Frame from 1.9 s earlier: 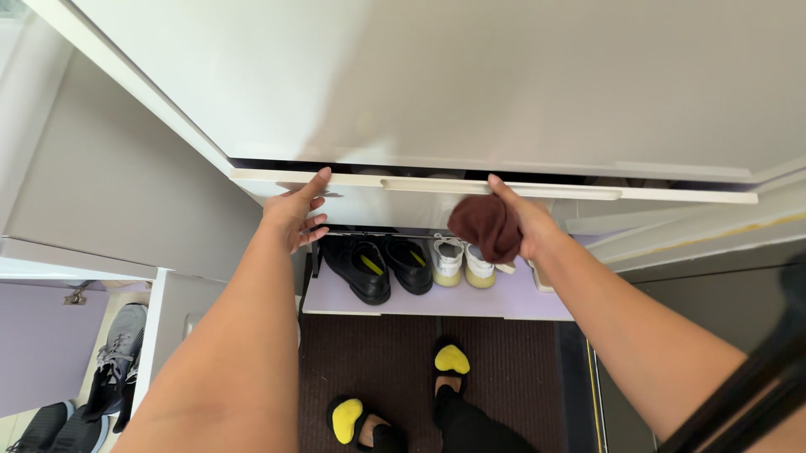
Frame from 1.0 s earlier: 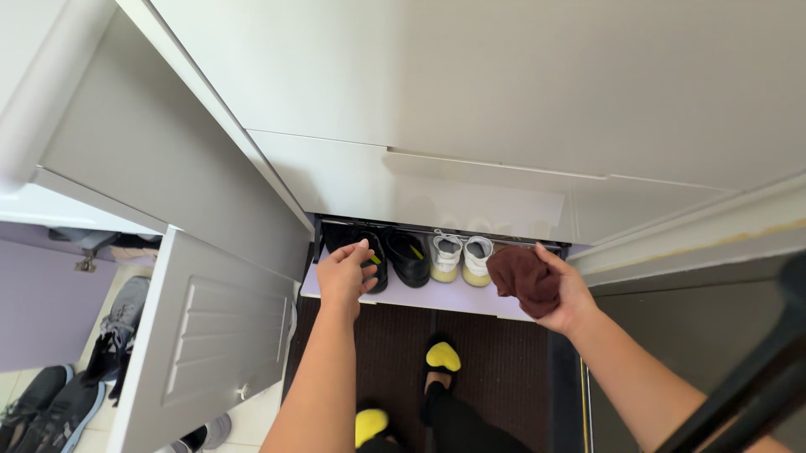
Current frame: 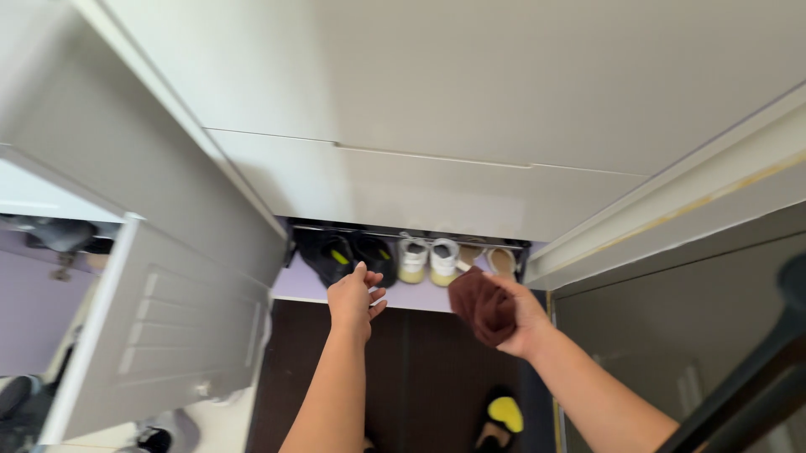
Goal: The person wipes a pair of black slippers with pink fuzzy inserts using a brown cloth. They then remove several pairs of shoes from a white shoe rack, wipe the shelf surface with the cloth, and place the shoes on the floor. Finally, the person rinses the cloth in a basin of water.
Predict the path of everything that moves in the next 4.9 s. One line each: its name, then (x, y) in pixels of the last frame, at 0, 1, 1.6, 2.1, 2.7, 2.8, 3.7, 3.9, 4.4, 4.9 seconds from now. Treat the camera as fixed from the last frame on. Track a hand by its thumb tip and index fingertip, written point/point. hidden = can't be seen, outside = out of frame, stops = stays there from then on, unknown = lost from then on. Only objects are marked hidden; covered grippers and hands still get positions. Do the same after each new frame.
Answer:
brown cloth: (482, 306) (497, 311) (499, 302) (507, 306) (516, 285) (522, 283) (513, 293) stops
pair of cream mules: (487, 260) (487, 260) (487, 260) (487, 260) (481, 267) (480, 267) (463, 310) (438, 325) (338, 371) (313, 381)
left hand: (362, 265)/(374, 277) (464, 283)/(449, 262) (459, 279)/(450, 268) (480, 291)/(477, 283) (481, 261)/(475, 255) (478, 258)/(475, 254) (455, 305)/(449, 306) (428, 323)/(423, 323) (334, 380)/(331, 384) (316, 379)/(313, 382)
right hand: (492, 273)/(479, 290) (499, 295)/(494, 291) (496, 294)/(492, 281) (501, 297)/(495, 284) (517, 274)/(516, 275) (523, 271)/(522, 273) (502, 285)/(506, 273) (494, 277)/(497, 269) (403, 343)/(395, 339) (355, 376)/(350, 374)

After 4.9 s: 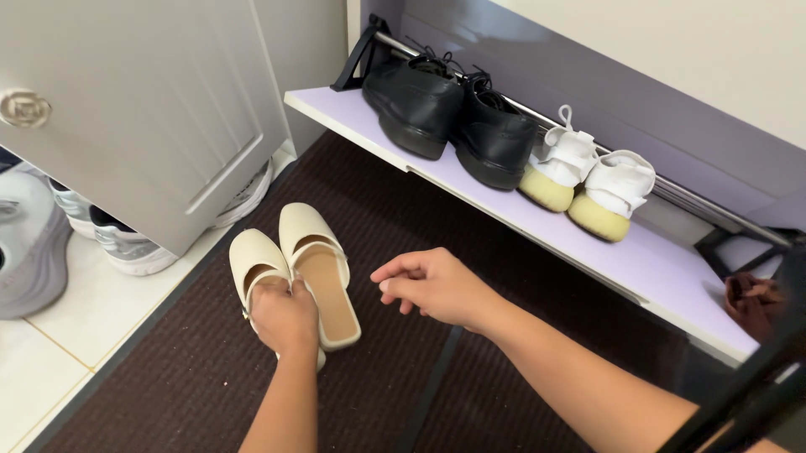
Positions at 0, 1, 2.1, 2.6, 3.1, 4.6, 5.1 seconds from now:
pair of cream mules: (293, 277) (289, 270) (416, 262) stops
pair of white sneakers with yellow soles: (586, 184) (586, 184) (598, 192) (606, 187) (622, 225) (164, 379) (91, 373)
left hand: (301, 279)/(292, 285) (285, 267)/(284, 265) (651, 197)/(603, 163) (661, 211)/(606, 171) (652, 226)/(620, 197) (188, 299)/(131, 298) (88, 341)/(41, 324)
right hand: (391, 286)/(378, 283) (401, 313)/(392, 311) (702, 205)/(675, 200) (703, 211)/(676, 207) (739, 185)/(714, 187) (293, 418)/(291, 415) (250, 372)/(249, 372)

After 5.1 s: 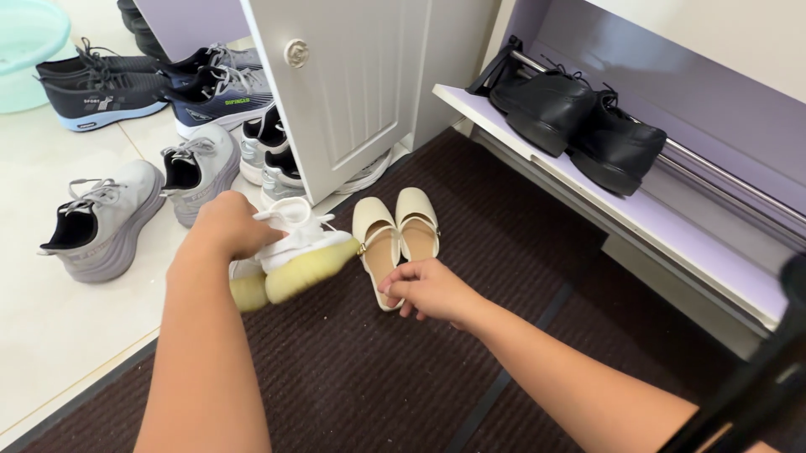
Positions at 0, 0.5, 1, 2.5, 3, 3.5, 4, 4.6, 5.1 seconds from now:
pair of white sneakers with yellow soles: (290, 255) (284, 269) (302, 268) (355, 205) stops
pair of black leather shoes: (579, 126) (579, 126) (579, 126) (559, 129) (569, 130) (576, 124) (619, 151) (517, 152) (163, 313)
left hand: (281, 237)/(251, 218) (304, 295)/(288, 295) (333, 291)/(313, 292) (632, 161)/(607, 105) (630, 158)/(592, 124) (631, 161)/(596, 125) (634, 183)/(602, 132) (531, 207)/(452, 127) (159, 381)/(124, 285)
right hand: (390, 290)/(384, 293) (400, 316)/(393, 320) (414, 322)/(406, 327) (634, 176)/(622, 176) (667, 196)/(653, 197) (661, 205)/(645, 203) (677, 188)/(657, 186) (630, 146)/(609, 149) (320, 271)/(314, 268)

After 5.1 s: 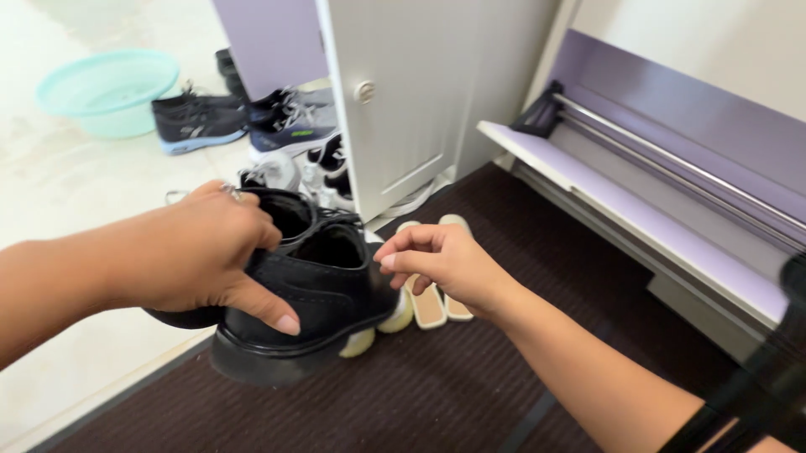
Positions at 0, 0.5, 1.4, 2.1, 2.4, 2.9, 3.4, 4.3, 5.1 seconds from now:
brown cloth: outside outside outside outside outside outside outside (733, 290) (701, 249)
pair of black leather shoes: (283, 283) (215, 303) (222, 326) (245, 275) stops
lavender flip-down shoe shelf: (636, 214) (636, 214) (636, 214) (636, 214) (636, 214) (636, 214) (641, 234) (639, 227) (655, 236)
left hand: (282, 330)/(251, 266) (240, 321)/(193, 320) (231, 389)/(200, 388) (290, 333)/(290, 334) (354, 235)/(381, 250) (616, 180)/(608, 180) (652, 265)/(614, 212) (643, 273)/(602, 219) (642, 275)/(601, 216)
right hand: (391, 263)/(384, 262) (354, 272)/(351, 277) (386, 267)/(382, 274) (411, 260)/(406, 266) (461, 239)/(448, 234) (668, 221)/(651, 216) outside (701, 258)/(704, 257) (658, 265)/(646, 246)

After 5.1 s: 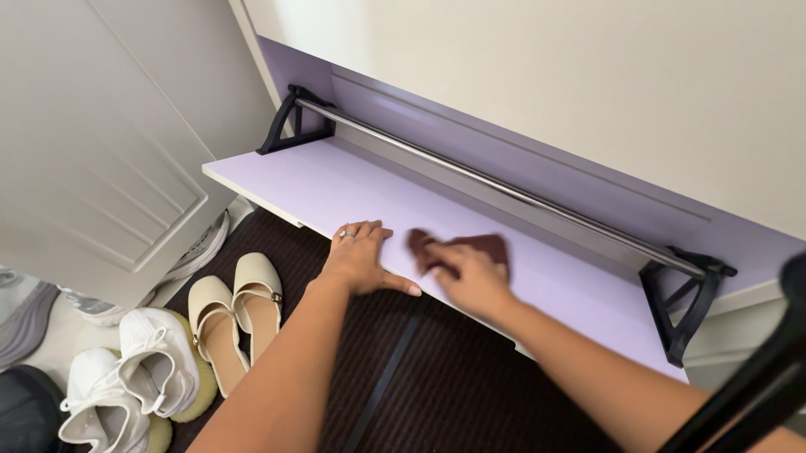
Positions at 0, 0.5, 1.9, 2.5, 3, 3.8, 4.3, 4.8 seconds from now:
brown cloth: (463, 253) (591, 276) (450, 231) (556, 250) (458, 208) (523, 237) (382, 236) (514, 232)
lavender flip-down shoe shelf: (435, 239) (438, 247) (399, 222) (387, 223) (400, 228) (418, 238) stops
left hand: (416, 297)/(385, 228) (421, 299)/(385, 232) (372, 194)/(358, 190) (354, 197)/(344, 192) (345, 199)/(342, 198) stops
right hand: (437, 275)/(433, 249) (574, 275)/(578, 261) (437, 235)/(460, 228) (556, 251)/(564, 249) (447, 204)/(453, 197) (521, 236)/(530, 233) (397, 251)/(397, 229) (495, 223)/(502, 220)

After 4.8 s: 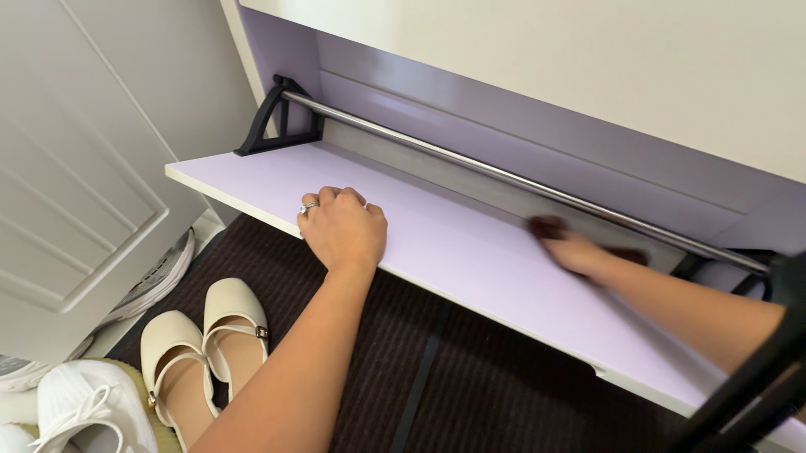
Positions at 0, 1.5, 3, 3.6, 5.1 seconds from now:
brown cloth: (567, 239) (449, 164) (581, 249) (592, 272) (542, 259)
lavender flip-down shoe shelf: (453, 249) (447, 248) (449, 246) (449, 245) (400, 230)
left hand: (367, 209)/(358, 208) (368, 210)/(356, 209) (365, 208)/(354, 208) (368, 195)/(361, 194) (222, 159)/(202, 189)
right hand: (531, 230)/(532, 228) (462, 172)/(453, 145) (576, 230)/(572, 256) (597, 240)/(599, 265) (508, 230)/(541, 222)

